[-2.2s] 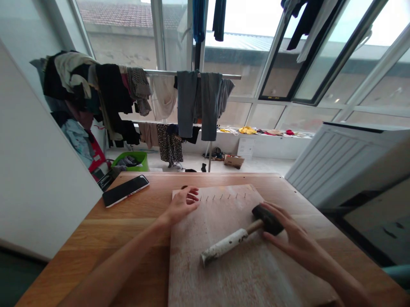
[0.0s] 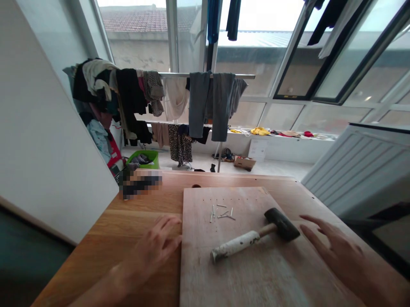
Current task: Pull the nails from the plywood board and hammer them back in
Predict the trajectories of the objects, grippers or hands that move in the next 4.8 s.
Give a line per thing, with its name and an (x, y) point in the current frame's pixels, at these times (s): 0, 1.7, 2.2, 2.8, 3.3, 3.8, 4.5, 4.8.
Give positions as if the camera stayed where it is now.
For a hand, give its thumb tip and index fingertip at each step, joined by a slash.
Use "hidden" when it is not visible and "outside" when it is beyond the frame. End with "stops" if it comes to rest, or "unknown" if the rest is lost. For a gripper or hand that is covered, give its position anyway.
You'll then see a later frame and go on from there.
black mallet with white handle: (256, 236) (256, 236) (256, 236) (231, 251) (279, 251) (281, 243) (278, 234) (275, 240)
small steel nail: hidden hidden hidden hidden (212, 225) (243, 203) stops
left hand: (182, 234)/(185, 225) (142, 251)/(149, 237) unknown
right hand: (298, 225)/(291, 217) (293, 266)/(278, 237) (275, 257)/(265, 241) (234, 252)/(223, 242) (263, 246)/(263, 239) (266, 235)/(261, 224) (261, 211)/(263, 210) (262, 217)/(258, 217)

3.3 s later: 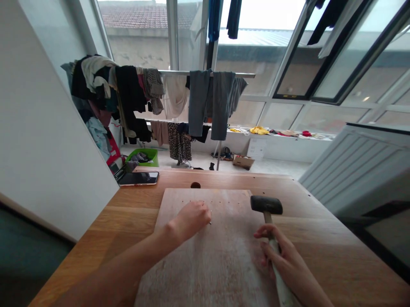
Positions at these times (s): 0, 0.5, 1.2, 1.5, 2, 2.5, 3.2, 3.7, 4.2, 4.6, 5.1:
black mallet with white handle: (274, 244) (271, 237) (271, 229) (269, 235) (263, 236) (265, 236) (262, 237) (262, 238) (260, 238) (256, 238) (255, 237)
small steel nail: (210, 222) (241, 201) stops
left hand: (201, 215)/(203, 218) (239, 201)/(243, 200) (237, 202)/(243, 199) (239, 202)/(242, 195) (237, 203)/(242, 198) (220, 210)/(221, 203) (220, 205)/(227, 202) (226, 201)/(235, 195) (230, 202)/(231, 194) (230, 202)/(233, 195) (228, 203)/(234, 196)
right hand: (259, 241)/(259, 235) (262, 231)/(258, 221) (258, 208)/(260, 207) (259, 214)/(255, 214) (254, 218)/(248, 214) (255, 215)/(250, 211) (254, 217)/(249, 208) (254, 216)/(248, 210) (252, 218)/(245, 210) (249, 219)/(242, 211) (247, 220)/(240, 212)

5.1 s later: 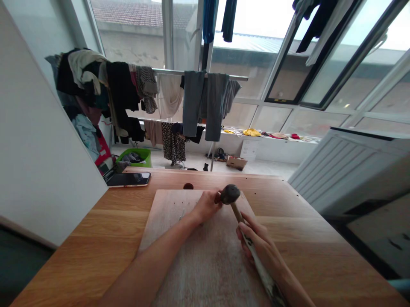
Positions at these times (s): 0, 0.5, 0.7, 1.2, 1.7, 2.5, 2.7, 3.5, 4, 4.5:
black mallet with white handle: (247, 239) (249, 238) (249, 238) (248, 220) (247, 227) (239, 235) (239, 234) (239, 232) (237, 233) (234, 235)
left hand: (221, 204)/(226, 198) (199, 225)/(201, 217) (198, 220)/(197, 216) (208, 205)/(212, 206) (213, 204)/(215, 205) (212, 203)/(216, 204) (212, 204)/(213, 204) (203, 200)/(207, 196) (205, 201)/(208, 200) (205, 203)/(208, 190)
right hand: (239, 221)/(233, 214) (242, 221)/(236, 212) (241, 222)/(236, 213) (238, 201)/(235, 201) (237, 206)/(233, 205) (227, 213)/(226, 213) (227, 213)/(225, 211) (228, 212)/(226, 210) (227, 212)/(224, 211) (223, 214)/(220, 211)

